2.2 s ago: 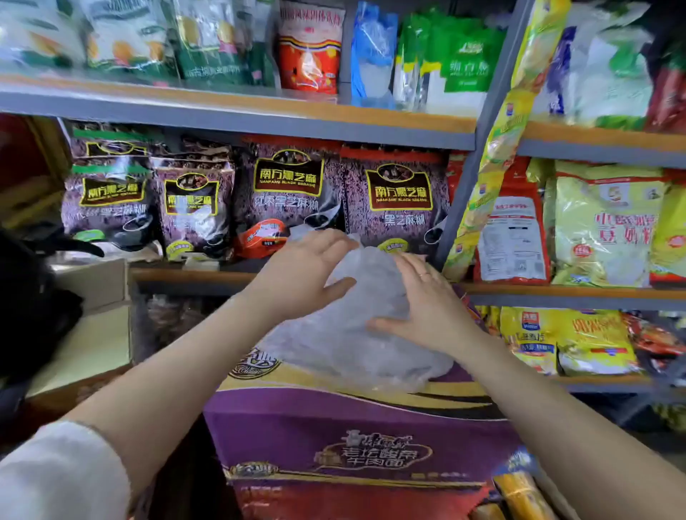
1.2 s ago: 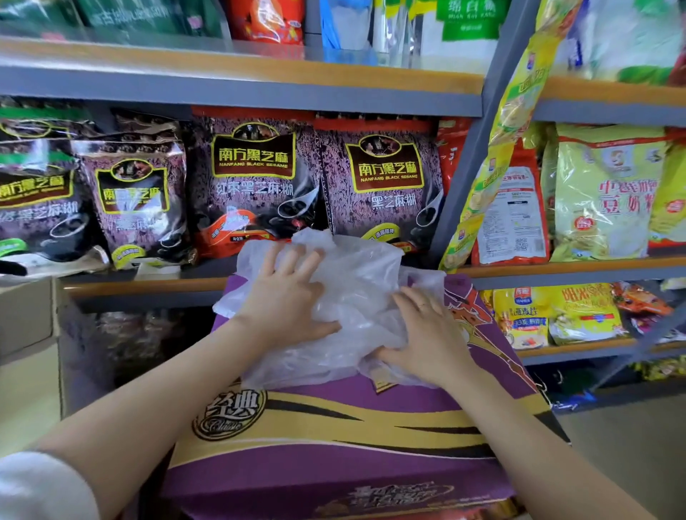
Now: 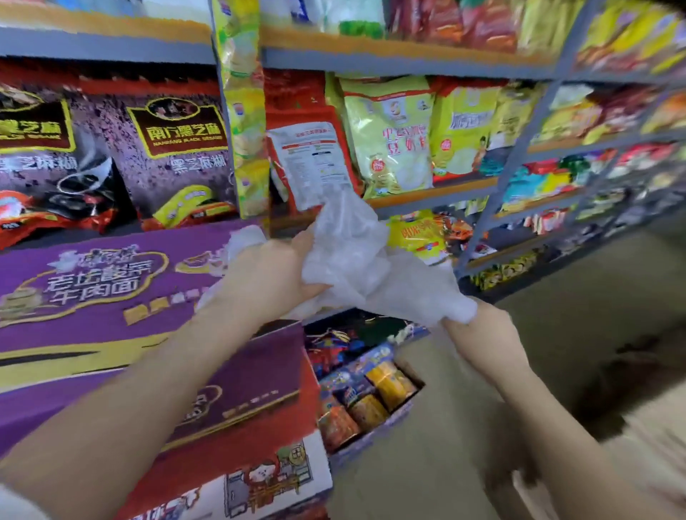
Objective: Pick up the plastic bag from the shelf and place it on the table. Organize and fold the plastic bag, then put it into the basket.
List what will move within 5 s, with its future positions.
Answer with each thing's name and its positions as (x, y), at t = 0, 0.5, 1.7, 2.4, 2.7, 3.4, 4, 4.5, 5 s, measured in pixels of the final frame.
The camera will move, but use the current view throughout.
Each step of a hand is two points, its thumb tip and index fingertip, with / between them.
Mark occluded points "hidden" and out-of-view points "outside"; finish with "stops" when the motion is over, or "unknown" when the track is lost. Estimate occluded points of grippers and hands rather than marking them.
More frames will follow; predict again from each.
translucent white plastic bag with handles: (434, 300) (573, 356) (662, 240) outside outside outside outside outside outside
larger crumpled translucent plastic bag: (332, 252) (462, 319) (594, 224) outside outside outside outside outside outside
smaller crumpled translucent plastic bag: (402, 281) (536, 332) (634, 241) outside outside outside outside outside outside
left hand: (329, 270)/(309, 230) (473, 327)/(454, 305) (606, 217)/(605, 210) outside outside outside outside outside outside
right hand: (450, 315)/(454, 328) (589, 365)/(591, 355) (667, 237)/(666, 240) outside outside outside outside outside outside

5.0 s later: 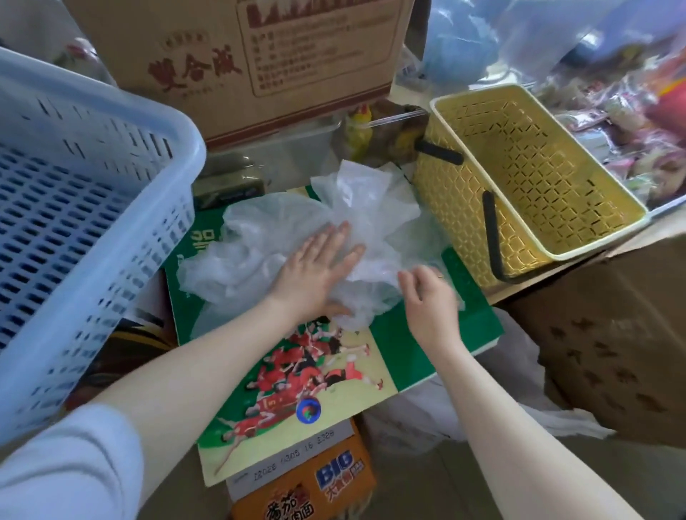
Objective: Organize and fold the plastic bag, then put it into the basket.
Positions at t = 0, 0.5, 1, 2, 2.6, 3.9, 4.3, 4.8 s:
translucent white plastic bag with handles: (397, 273) (404, 232) (495, 357) outside outside outside outside outside
left hand: (352, 304)/(362, 237) (349, 254)/(339, 174) (431, 342)/(439, 327) (317, 503)/(330, 484) outside (354, 497)/(340, 498) (272, 478)/(262, 482) (212, 456)/(214, 459)
right hand: (402, 270)/(402, 291) (441, 227)/(434, 240) (600, 322)/(517, 312) (418, 389)/(421, 355) (389, 455)/(373, 473) (375, 466)/(392, 470) (341, 519)/outside (373, 504)/(405, 511)

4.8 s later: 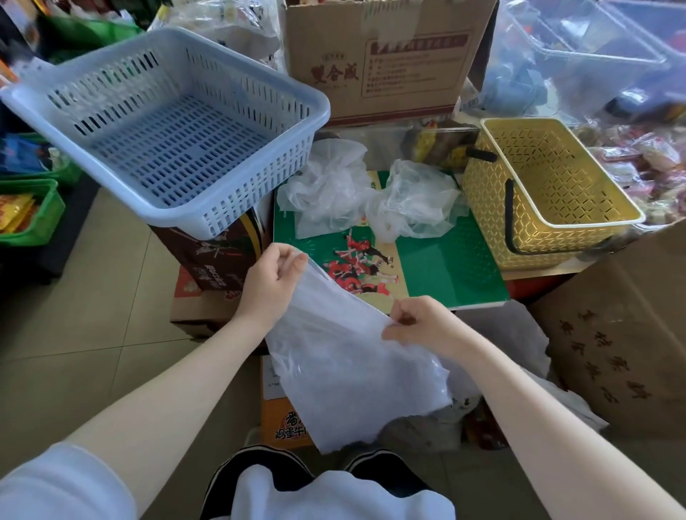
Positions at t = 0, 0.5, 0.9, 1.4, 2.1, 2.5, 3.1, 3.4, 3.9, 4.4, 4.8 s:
translucent white plastic bag with handles: (348, 365) (319, 347) (312, 342) (365, 343) (355, 324) (340, 328) (346, 325) (349, 318) (330, 319) (341, 332) (342, 312)
left hand: (303, 251)/(300, 262) (302, 243)/(309, 256) (253, 236)/(266, 255) (382, 299)/(371, 293) (369, 263)/(364, 263) (369, 262)/(356, 261) (326, 298)/(324, 292) (320, 288)/(319, 285) (325, 266)/(311, 274) (302, 290)/(275, 283) (353, 234)/(346, 201)
right hand: (380, 333)/(400, 329) (308, 303)/(325, 296) (364, 318)/(387, 328) (393, 299)/(400, 291) (439, 341)/(438, 304) (412, 284)/(408, 285) (461, 257)/(468, 245) (458, 272)/(477, 256) (376, 279)/(393, 284) (415, 314)/(447, 318) (359, 255)/(355, 236)

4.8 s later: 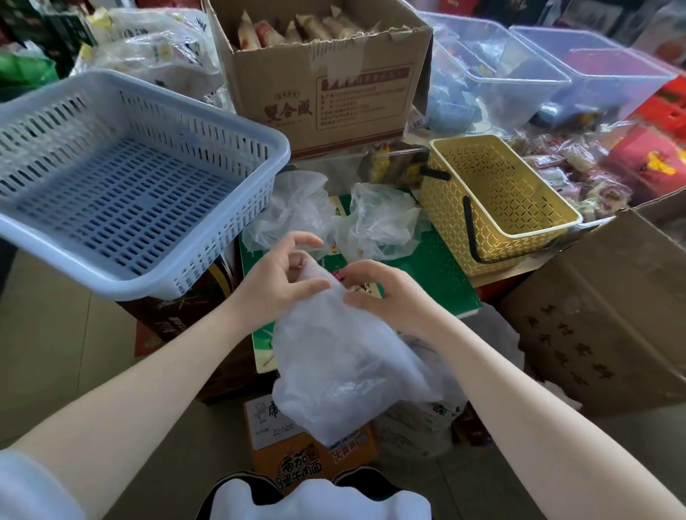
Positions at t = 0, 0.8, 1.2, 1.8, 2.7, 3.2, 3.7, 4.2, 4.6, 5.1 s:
translucent white plastic bag with handles: (338, 359) (364, 379) (331, 349) (327, 359) (398, 338) (392, 352) (365, 341) (342, 345) (342, 351) (348, 357)
left hand: (339, 280)/(326, 247) (350, 361)/(360, 356) (306, 285)/(303, 295) (312, 364)/(300, 334) (416, 301)/(400, 281) (387, 343)/(372, 355) (330, 321)/(323, 332) (265, 322)/(263, 295) (262, 331)/(273, 333) (249, 328)/(225, 349)
right hand: (344, 296)/(337, 276) (410, 270)/(403, 278) (424, 301)/(436, 284) (366, 276)/(367, 278) (428, 269)/(427, 270) (454, 250)/(450, 261) (345, 297)/(327, 278) (333, 295)/(339, 305) (326, 319)/(321, 306) (333, 325)/(364, 331)

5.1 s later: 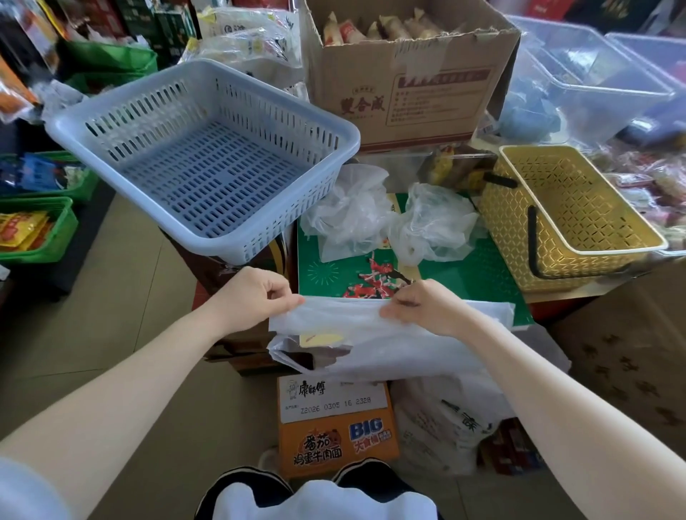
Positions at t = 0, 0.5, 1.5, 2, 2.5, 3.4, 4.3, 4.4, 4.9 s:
translucent white plastic bag with handles: (391, 341) (427, 367) (464, 324) (430, 336) (424, 365) (352, 418) (318, 402) stops
left hand: (304, 297)/(281, 312) (319, 293)/(316, 272) (473, 297)/(460, 299) (344, 310)/(333, 296) (407, 292)/(391, 305) (327, 370)/(330, 343) (296, 368)/(279, 375) (294, 364)/(275, 375) (339, 377)/(313, 367)
right hand: (380, 309)/(409, 320) (398, 301)/(432, 321) (459, 286)/(469, 279) (494, 297)/(495, 302) (435, 342)/(451, 314) (369, 366)/(409, 381) (454, 355)/(458, 347) (455, 362)/(448, 351) (397, 351)/(401, 357)

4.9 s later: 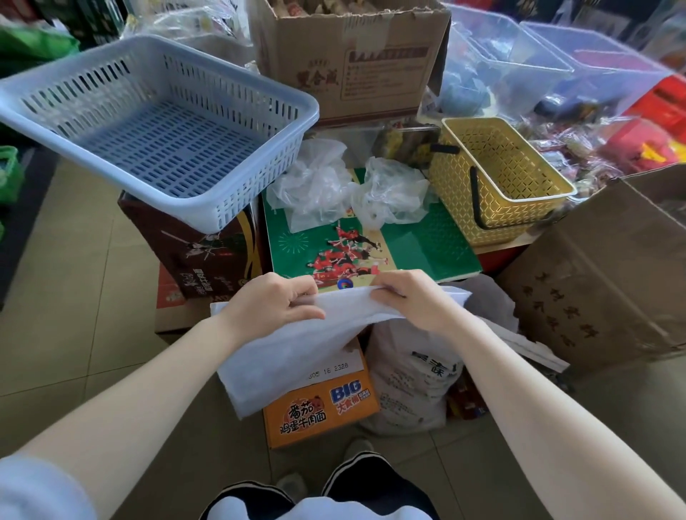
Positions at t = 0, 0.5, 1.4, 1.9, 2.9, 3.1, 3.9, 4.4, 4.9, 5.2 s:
translucent white plastic bag with handles: (311, 338) (400, 201) (374, 260) (366, 259) (387, 256) (386, 257) (371, 261) (366, 260) (345, 258) (322, 274)
left hand: (326, 310)/(300, 308) (341, 135)/(330, 143) (317, 258)/(312, 251) (306, 251)/(298, 256) (348, 269)/(334, 243) (354, 279)/(334, 243) (435, 278)/(416, 242) (408, 288)/(413, 283) (329, 282)/(319, 279) (332, 281)/(318, 279)
right hand: (373, 290)/(377, 296) (455, 145)/(458, 140) (398, 255)/(398, 261) (392, 237)/(399, 242) (342, 256)/(342, 242) (357, 256)/(361, 240) (434, 252)/(445, 251) (436, 266)/(457, 274) (388, 254)/(371, 235) (341, 254)/(346, 264)

